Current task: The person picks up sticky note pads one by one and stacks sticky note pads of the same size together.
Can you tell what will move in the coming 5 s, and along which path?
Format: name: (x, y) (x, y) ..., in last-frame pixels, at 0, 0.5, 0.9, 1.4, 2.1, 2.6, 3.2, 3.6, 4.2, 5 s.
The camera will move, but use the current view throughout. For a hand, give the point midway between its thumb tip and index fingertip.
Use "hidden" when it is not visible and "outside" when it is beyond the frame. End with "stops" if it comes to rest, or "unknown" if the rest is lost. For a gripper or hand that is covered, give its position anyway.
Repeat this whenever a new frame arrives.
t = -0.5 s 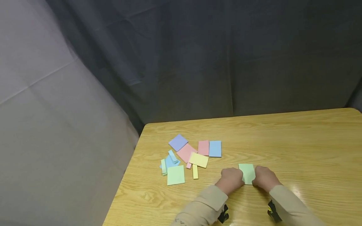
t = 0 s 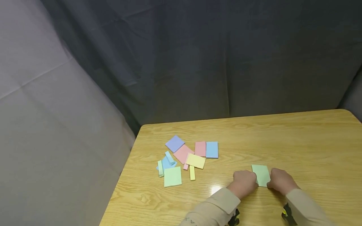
left hand: (257, 184) (261, 183) (251, 177) (233, 169) (217, 165) (202, 164) (187, 169) (178, 172) (177, 177) (177, 178)
right hand: (274, 180) (281, 182) stops

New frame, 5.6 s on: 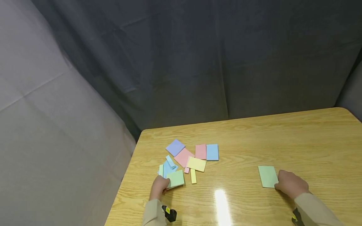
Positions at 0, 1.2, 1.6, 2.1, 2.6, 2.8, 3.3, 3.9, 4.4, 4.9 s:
green square sticky note pad: (175, 180) (178, 173) (182, 172) (188, 171) (198, 168) (202, 168) (211, 169) (219, 171) (226, 173) (229, 175)
left hand: (172, 181) (174, 176) (179, 173) (184, 172) (194, 169) (198, 169) (207, 169) (215, 170) (220, 171) (224, 174)

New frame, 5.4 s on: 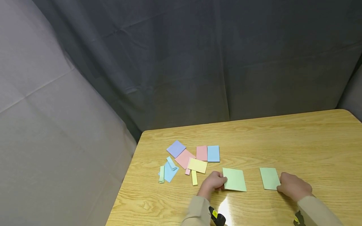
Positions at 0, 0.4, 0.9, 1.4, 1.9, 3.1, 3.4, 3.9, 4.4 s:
left hand: (228, 179) (228, 182) (227, 181) (224, 180) (217, 175) (197, 165) (196, 166) (197, 166) (204, 172)

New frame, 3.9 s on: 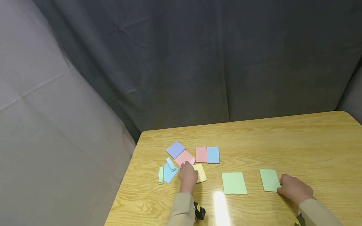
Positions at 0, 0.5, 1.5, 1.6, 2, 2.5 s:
yellow rectangular sticky note pad: (200, 173) (201, 172) (208, 171) (209, 172) (209, 175) (208, 176)
left hand: (197, 167) (204, 173) (209, 172) (209, 172) (208, 175) (204, 175)

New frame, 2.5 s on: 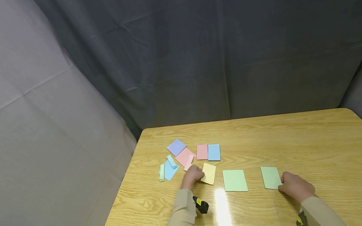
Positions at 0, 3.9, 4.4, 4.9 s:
yellow rectangular sticky note pad: (209, 174) (270, 178) stops
left hand: (205, 173) (269, 178) (268, 178) (265, 179)

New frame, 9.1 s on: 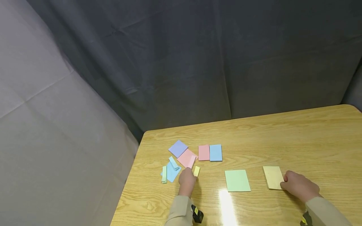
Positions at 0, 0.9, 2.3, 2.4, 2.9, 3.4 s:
narrow yellow sticky note pad: (196, 173) (200, 175) (213, 175) (214, 177) (214, 180) (213, 180)
left hand: (198, 176) (201, 174) (216, 175) (217, 176) (216, 179) (213, 180)

